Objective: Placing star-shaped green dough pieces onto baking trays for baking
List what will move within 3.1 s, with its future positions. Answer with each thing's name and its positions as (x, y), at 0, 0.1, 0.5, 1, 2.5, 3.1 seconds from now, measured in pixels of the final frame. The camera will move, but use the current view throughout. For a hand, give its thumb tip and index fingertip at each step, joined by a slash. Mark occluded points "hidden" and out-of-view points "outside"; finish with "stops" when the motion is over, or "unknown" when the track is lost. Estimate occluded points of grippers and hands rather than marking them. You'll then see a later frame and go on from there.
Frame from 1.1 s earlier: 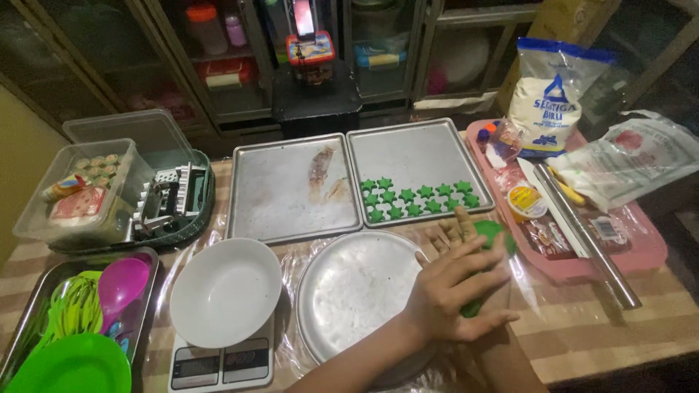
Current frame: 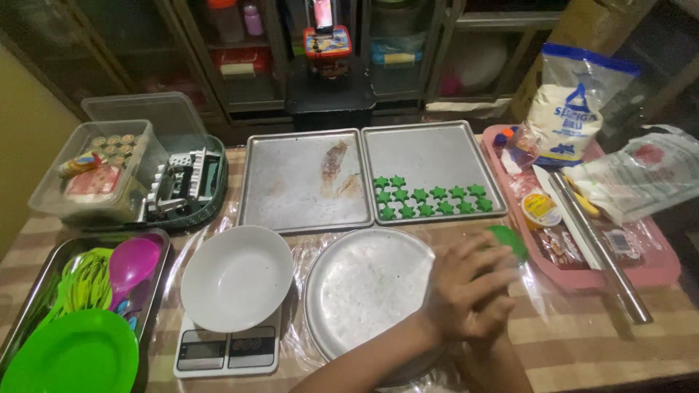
oblong lump of green dough: hidden hidden (393, 256) hidden (246, 272) (246, 272)
left hand: (512, 303)/(518, 273) (516, 295)/(515, 278) (427, 245)/(427, 246) (268, 274)/(269, 256) (422, 288)/(429, 282) (474, 302)/(489, 291)
right hand: (539, 248)/(508, 219) (535, 250)/(504, 220) (571, 282)/(524, 269) (572, 297)/(568, 287) (463, 319)/(461, 312) (476, 294)/(480, 276)

